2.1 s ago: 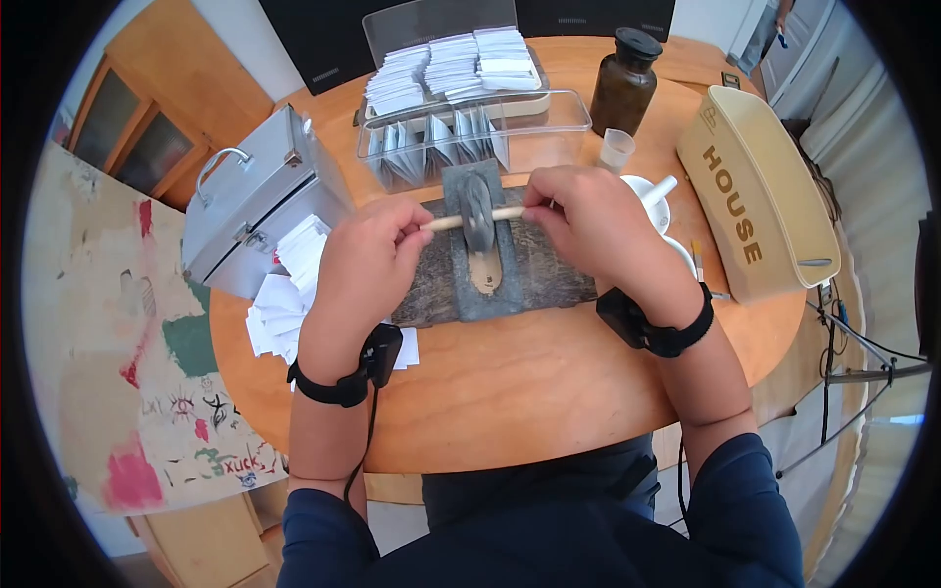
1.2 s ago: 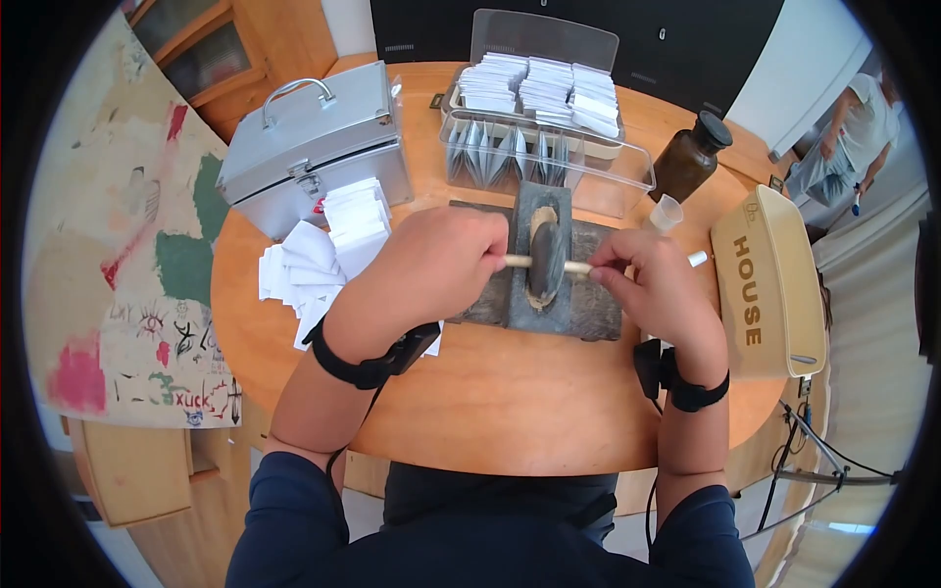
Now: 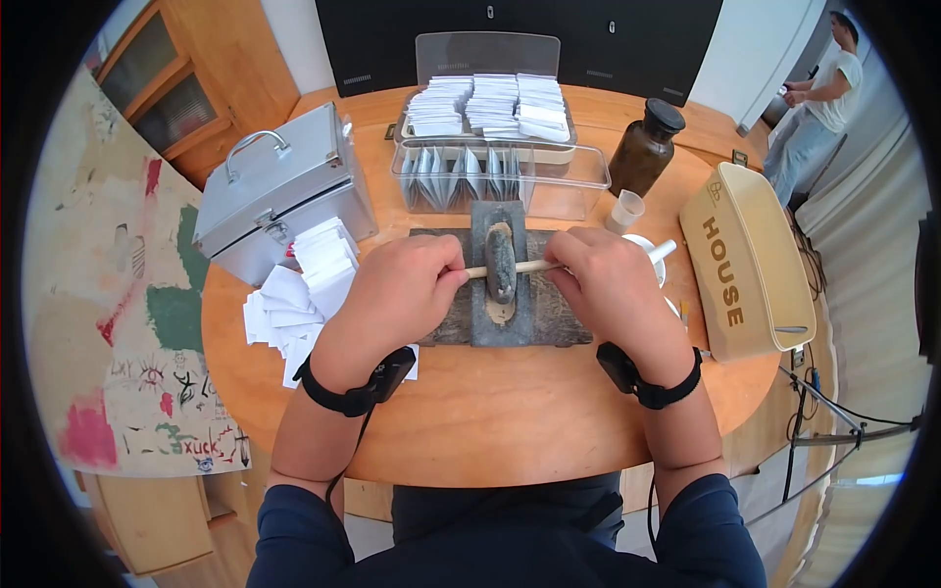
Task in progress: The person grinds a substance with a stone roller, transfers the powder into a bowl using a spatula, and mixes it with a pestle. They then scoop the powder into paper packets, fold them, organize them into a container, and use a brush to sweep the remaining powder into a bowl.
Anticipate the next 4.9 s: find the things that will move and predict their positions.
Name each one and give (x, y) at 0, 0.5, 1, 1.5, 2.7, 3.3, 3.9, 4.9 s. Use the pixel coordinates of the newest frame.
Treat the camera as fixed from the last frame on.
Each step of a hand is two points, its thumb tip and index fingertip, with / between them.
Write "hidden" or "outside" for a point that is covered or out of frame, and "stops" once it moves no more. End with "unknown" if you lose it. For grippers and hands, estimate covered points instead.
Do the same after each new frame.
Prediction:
stone roller wheel with wooden axle handle: (501, 268) (502, 269) (500, 268) (500, 268) (499, 268) (504, 269) (502, 254) (502, 246)
left hand: (461, 274)/(448, 272) (461, 275)/(448, 271) (462, 275)/(447, 273) (461, 276)/(448, 272) (460, 273)/(450, 271) (462, 266)/(450, 263) (463, 266)/(455, 263) (461, 246)/(454, 241)
right hand: (557, 274)/(560, 259) (559, 268)/(561, 259) (567, 278)/(553, 261) (575, 274)/(565, 255) (565, 274)/(562, 261) (572, 272)/(565, 264) (568, 266)/(563, 261) (565, 251)/(566, 251)

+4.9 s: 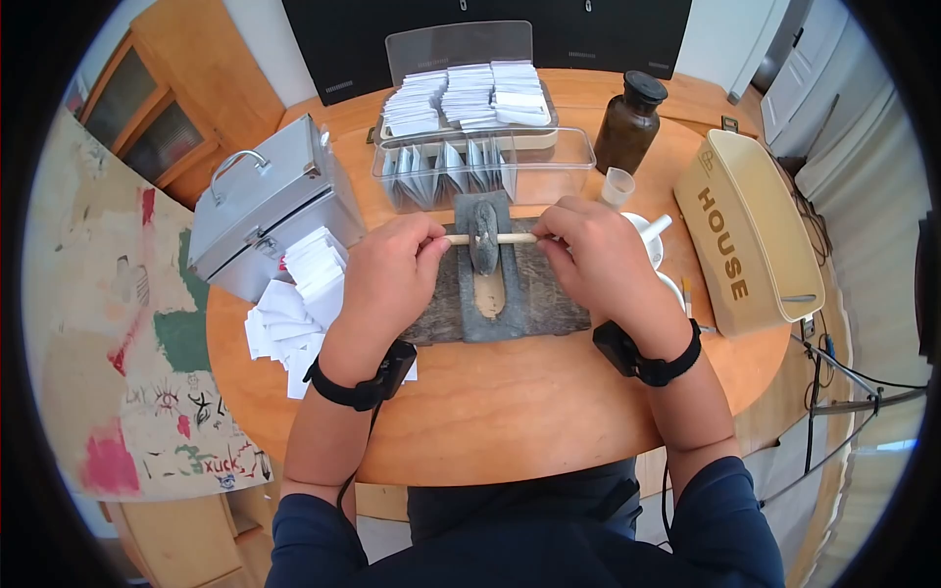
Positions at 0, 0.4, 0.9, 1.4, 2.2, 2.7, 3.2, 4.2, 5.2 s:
stone roller wheel with wooden axle handle: (484, 238) (483, 246) (485, 272) (485, 267) (484, 250) (486, 259) (486, 275) (486, 279) (486, 257)
left hand: (443, 242)/(436, 238) (442, 254)/(434, 256) (445, 275)/(433, 277) (441, 267)/(431, 267) (451, 263)/(439, 262) (444, 260)/(433, 259) (447, 276)/(437, 275) (445, 280)/(430, 281) (444, 258)/(435, 255)
right hand: (549, 237)/(551, 237) (552, 243)/(551, 242) (552, 266)/(549, 266) (553, 260)/(554, 259) (554, 251)/(552, 248) (555, 261)/(554, 259) (556, 265)/(554, 260) (556, 270)/(553, 266) (551, 259)/(548, 253)

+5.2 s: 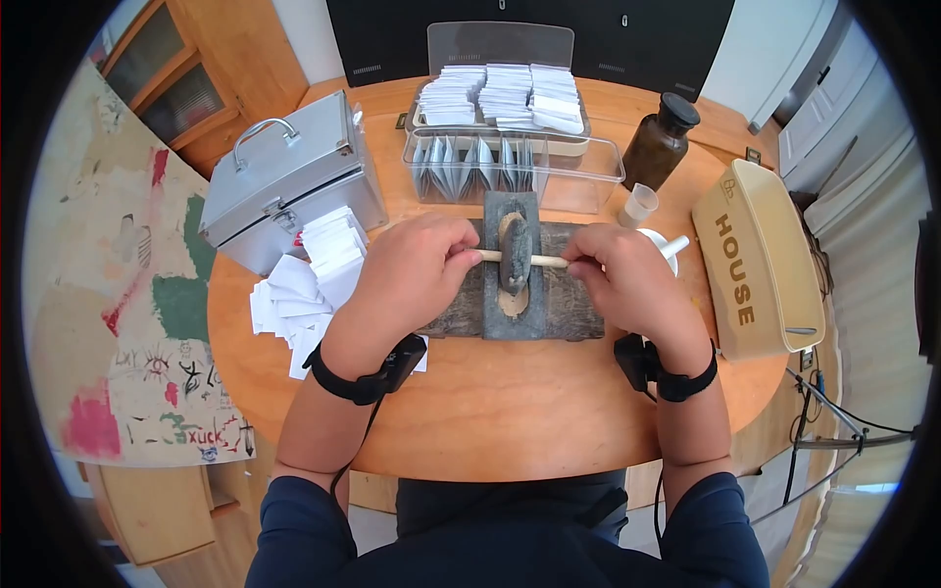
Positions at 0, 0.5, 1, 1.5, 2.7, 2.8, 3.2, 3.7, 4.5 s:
stone roller wheel with wooden axle handle: (516, 256) (513, 251) (512, 274) (514, 269) (513, 248) (515, 270) (516, 259) (513, 274) (513, 254)
left hand: (474, 252)/(465, 248) (470, 257)/(461, 257) (468, 275)/(460, 274) (470, 267)/(462, 265) (465, 247)/(457, 245) (464, 268)/(457, 263) (467, 250)/(460, 246) (471, 288)/(464, 285) (467, 257)/(455, 257)

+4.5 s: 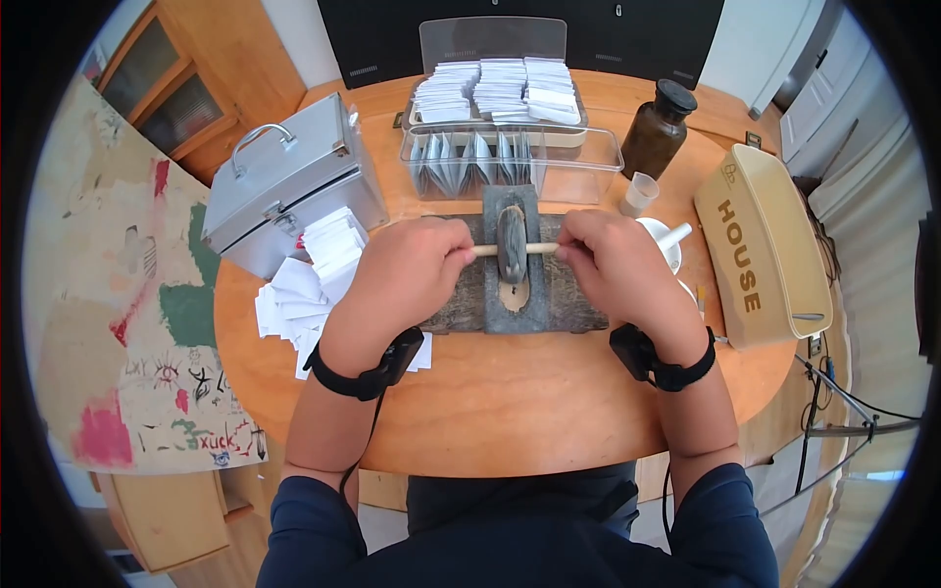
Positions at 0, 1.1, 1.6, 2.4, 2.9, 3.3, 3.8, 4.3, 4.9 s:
stone roller wheel with wooden axle handle: (512, 247) (515, 258) (514, 269) (515, 245) (514, 253) (515, 251) (513, 263) stops
left hand: (466, 252)/(454, 252) (475, 271)/(462, 271) (467, 276)/(456, 279) (472, 253)/(461, 252) (473, 272)/(464, 273) (473, 252)/(461, 255) (473, 278)/(462, 281) (470, 274)/(458, 276) (467, 270)/(458, 266)

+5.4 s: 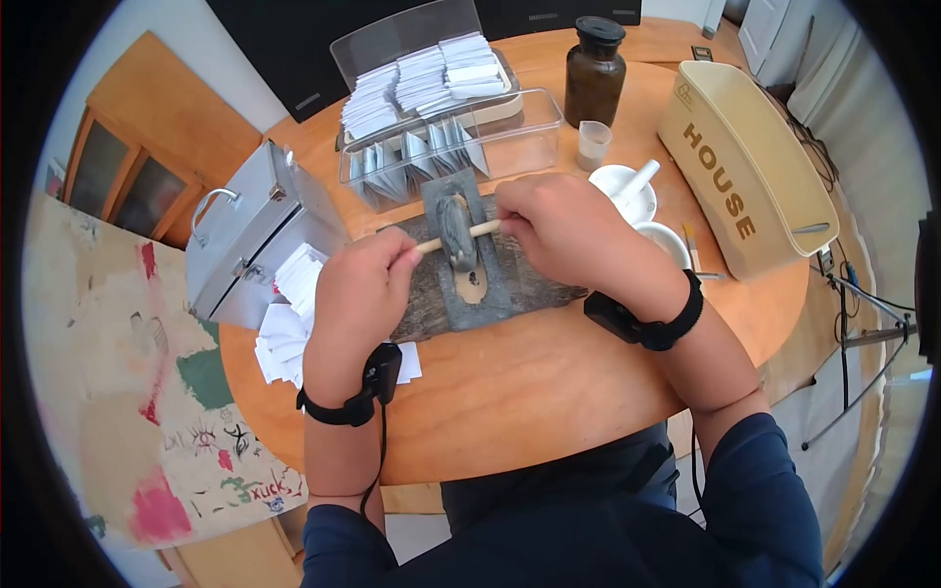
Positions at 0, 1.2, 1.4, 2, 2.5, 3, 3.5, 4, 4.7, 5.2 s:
stone roller wheel with wooden axle handle: (456, 234) (451, 244) (448, 243) (438, 239) (437, 222) (441, 224) (455, 246) (461, 238) (460, 239) (453, 229)
left hand: (416, 256)/(407, 258) (420, 274)/(412, 274) (417, 274)/(406, 269) (408, 260)/(401, 258) (395, 246)/(390, 243) (400, 246)/(392, 239) (417, 268)/(417, 221) (419, 254)/(415, 248) (409, 246)/(407, 238) (403, 233)/(403, 229)
right hand: (512, 230)/(520, 225) (505, 219)/(507, 214) (495, 217)/(496, 206) (497, 204)/(502, 195) (503, 201)/(508, 193) (504, 206)/(509, 196) (521, 221)/(498, 205) (522, 222)/(515, 217) (513, 229)/(511, 222) (506, 226)/(488, 205)

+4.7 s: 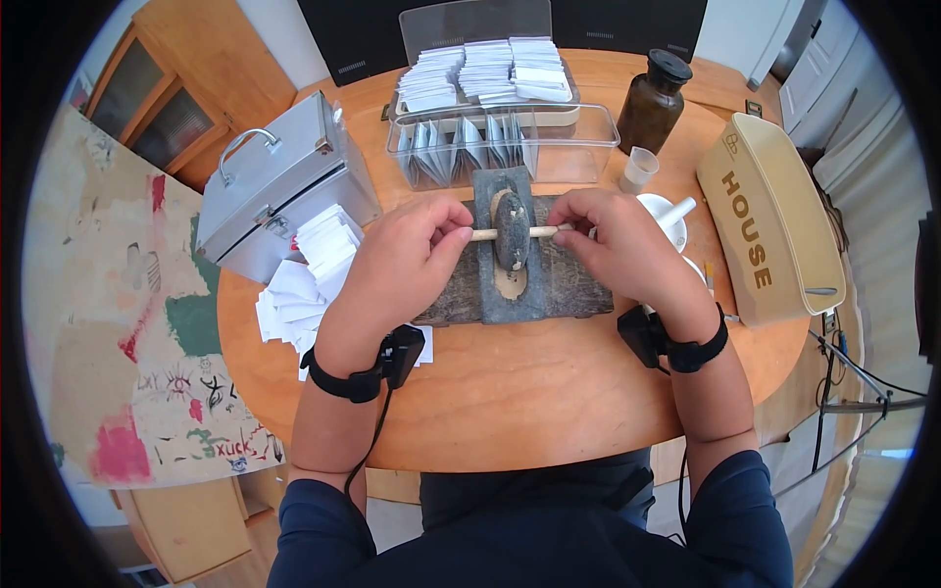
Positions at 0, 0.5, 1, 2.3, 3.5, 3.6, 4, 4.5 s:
stone roller wheel with wooden axle handle: (512, 232) (507, 222) (506, 229) (507, 212) (504, 221) stops
left hand: (462, 229)/(459, 220) (455, 215)/(455, 210) (482, 219)/(469, 224) (490, 251)/(472, 211) (470, 237)/(488, 189) (467, 233)/(490, 186) (466, 205)/(477, 201) (459, 220)/(474, 198)
right hand: (563, 234)/(561, 227) (559, 230)/(546, 206) (558, 228)/(524, 201) (564, 217)/(537, 195) (561, 224)/(525, 187) (560, 225)/(524, 189) (557, 224)/(530, 198) (558, 222)/(529, 189)

